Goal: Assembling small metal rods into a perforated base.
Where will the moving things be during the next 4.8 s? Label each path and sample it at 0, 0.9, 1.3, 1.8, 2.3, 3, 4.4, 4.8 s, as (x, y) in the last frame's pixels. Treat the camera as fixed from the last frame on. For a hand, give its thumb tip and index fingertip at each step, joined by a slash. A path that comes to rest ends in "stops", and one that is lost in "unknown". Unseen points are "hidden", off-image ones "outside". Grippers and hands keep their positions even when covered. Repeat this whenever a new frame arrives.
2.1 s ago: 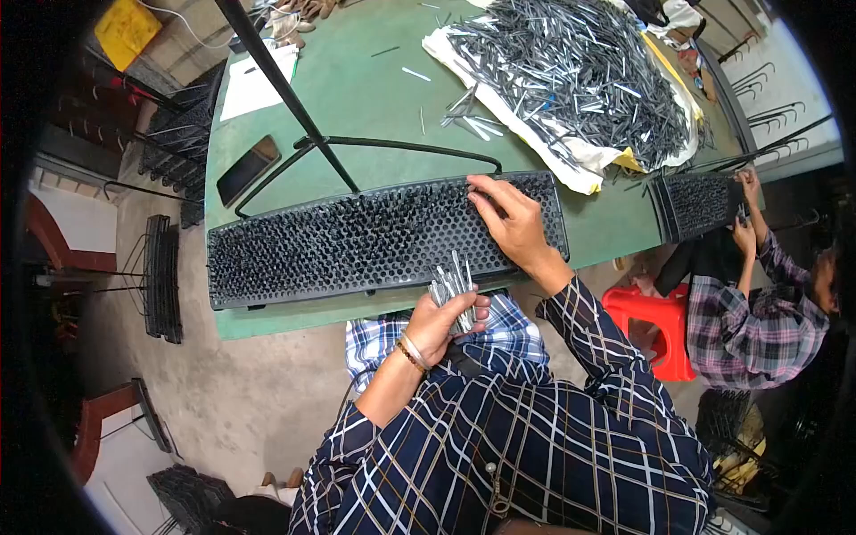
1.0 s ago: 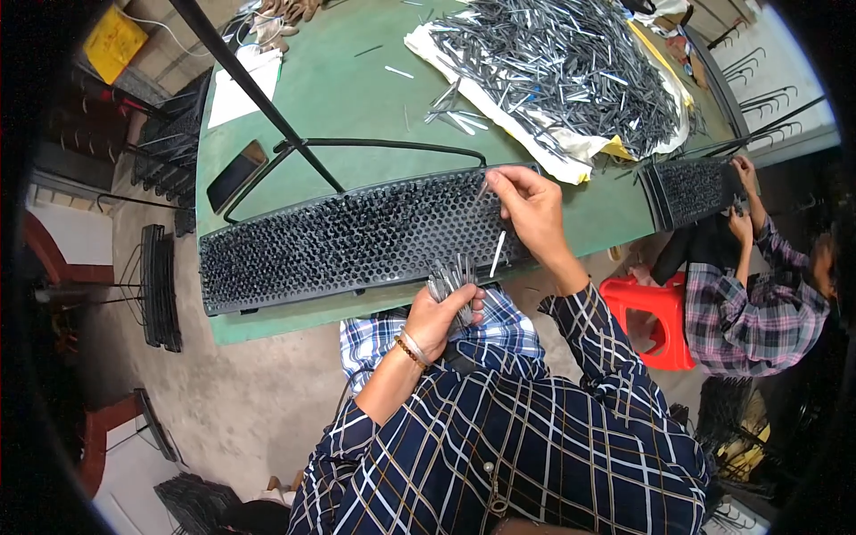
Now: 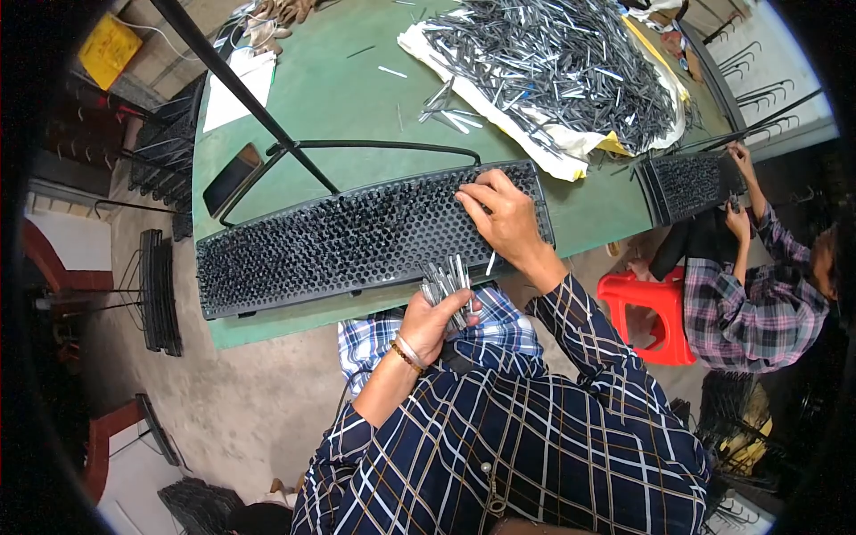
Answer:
right hand: (465, 199)/(468, 188) (483, 186)/(485, 170) (474, 189)/(480, 180) (471, 193)/(476, 187) (472, 191)/(476, 187) (475, 218)/(477, 211) (490, 177)/(489, 170) (485, 189)/(486, 180)

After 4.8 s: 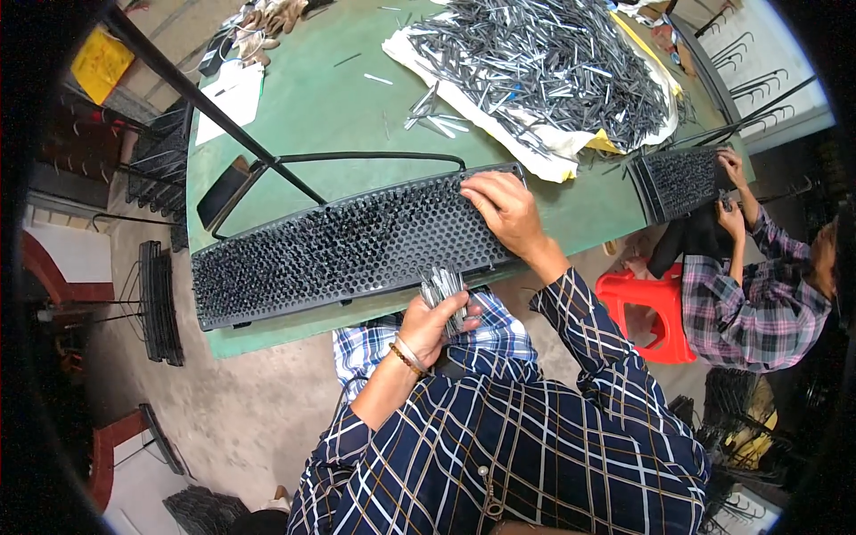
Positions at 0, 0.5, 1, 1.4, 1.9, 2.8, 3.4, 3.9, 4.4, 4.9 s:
bundle of small metal rods: (445, 293) (444, 293) (437, 289) (426, 290) (429, 294) stops
left hand: (465, 295)/(467, 290) (463, 295)/(464, 292) (459, 291)/(461, 284) (449, 291)/(450, 280) (448, 289)/(453, 284) stops
right hand: (471, 194)/(472, 185) (470, 199)/(472, 189) (452, 260)/(449, 258) (440, 261)/(437, 260) (441, 199)/(438, 188) (441, 207)/(442, 197) (436, 211)/(438, 203) (435, 214)/(434, 201) (440, 215)/(438, 200) (435, 215)/(432, 205)

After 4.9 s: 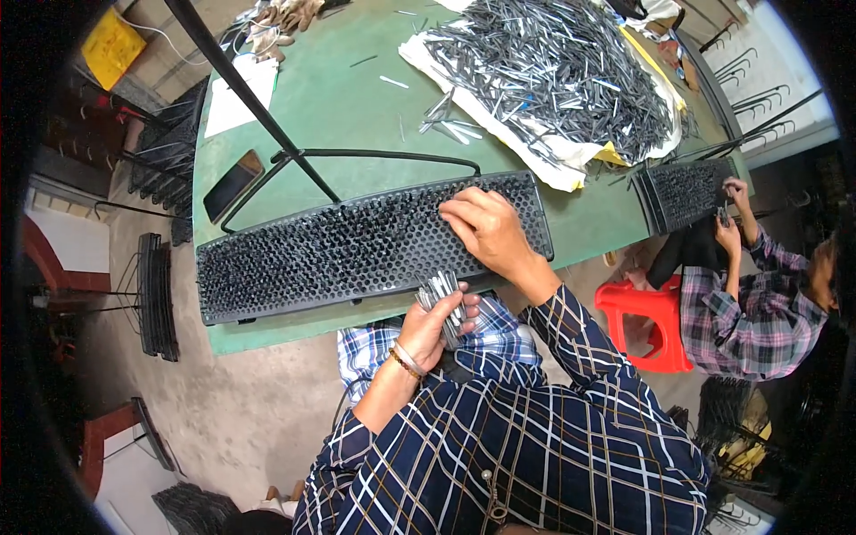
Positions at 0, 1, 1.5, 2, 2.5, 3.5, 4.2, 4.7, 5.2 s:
left hand: (458, 292)/(465, 289) (463, 289)/(467, 281) (459, 288)/(466, 285) (462, 287)/(468, 288) (459, 290)/(467, 292) (453, 285)/(458, 287) (454, 287)/(457, 286) (454, 287)/(457, 286) (476, 295)/(481, 291)
right hand: (448, 218)/(446, 208) (464, 263)/(459, 265) (478, 205)/(475, 198) (479, 235)/(469, 232) (470, 200)/(465, 190) (451, 225)/(453, 212) (477, 235)/(471, 220) (483, 216)/(480, 200) (486, 200)/(484, 186)

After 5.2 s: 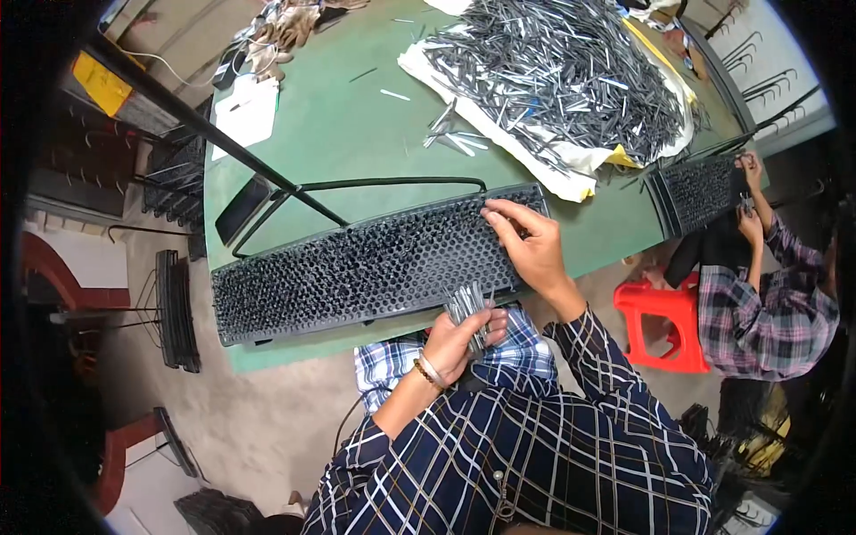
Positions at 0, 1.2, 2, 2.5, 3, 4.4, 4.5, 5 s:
right hand: (495, 217)/(492, 203) (497, 214)/(495, 206) (484, 227)/(483, 212) (484, 275)/(485, 264) (502, 262)/(496, 256) (491, 285)/(485, 283) (494, 285)/(488, 282) (502, 280)/(496, 275)

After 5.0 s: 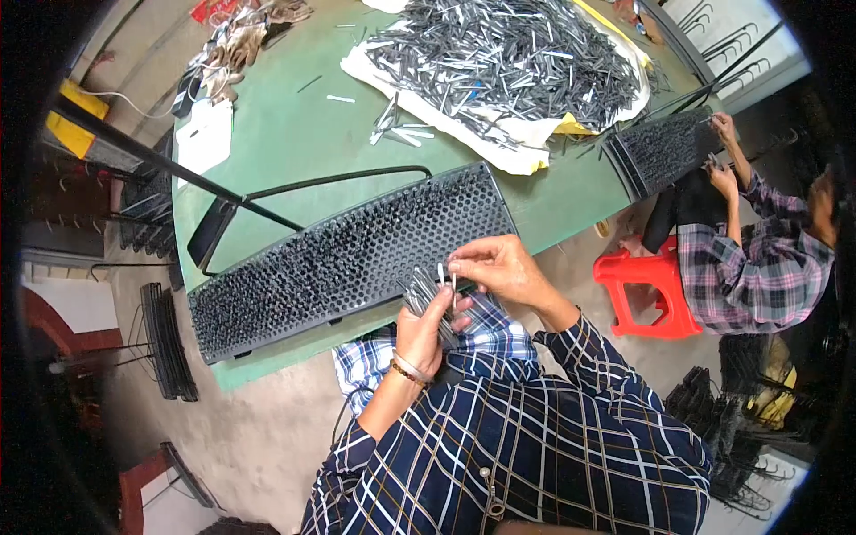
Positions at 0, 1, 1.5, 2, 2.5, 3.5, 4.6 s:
right hand: (457, 264)/(453, 260) (473, 277)/(466, 265) (477, 221)/(473, 210) (458, 201)/(457, 189) (457, 268)/(454, 264) (473, 185)/(474, 174) (467, 193)/(471, 184)

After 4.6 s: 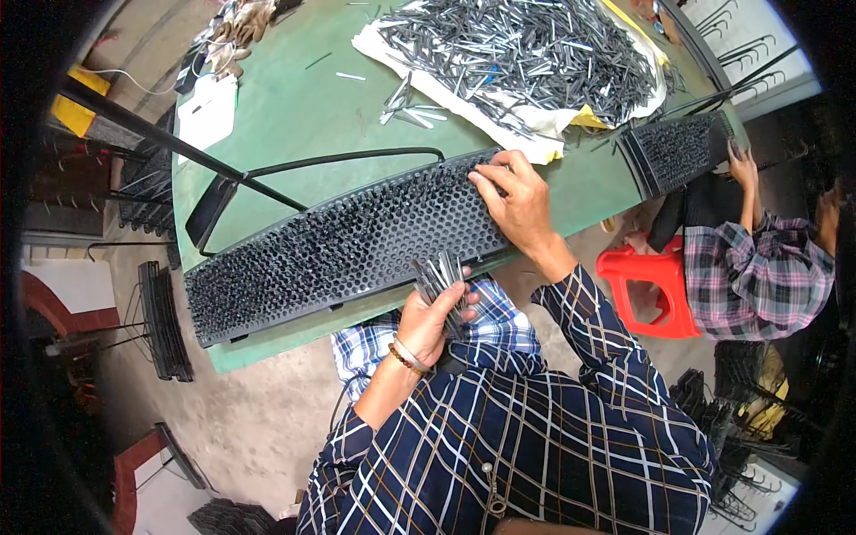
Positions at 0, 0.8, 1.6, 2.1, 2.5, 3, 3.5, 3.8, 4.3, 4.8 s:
bundle of small metal rods: (440, 282) (443, 280) (441, 277) (443, 280) (438, 279) (430, 278) (442, 283) (435, 280) (447, 290) (451, 336)
left hand: (460, 284)/(466, 274) (459, 280)/(465, 273) (460, 277)/(465, 274) (464, 275)/(468, 267) (462, 273)/(466, 264) (444, 270)/(456, 267) (465, 283)/(470, 272) (457, 277)/(464, 271) (465, 288)/(475, 287) (468, 339)/(473, 335)
right hand: (478, 179)/(483, 170) (480, 175)/(485, 168) (472, 233)/(469, 225) (465, 261)/(461, 258) (469, 254)/(463, 251) (471, 300)/(464, 285) (468, 273)/(465, 264) (486, 250)/(479, 244) (503, 162)/(496, 153) (495, 175)/(493, 162)

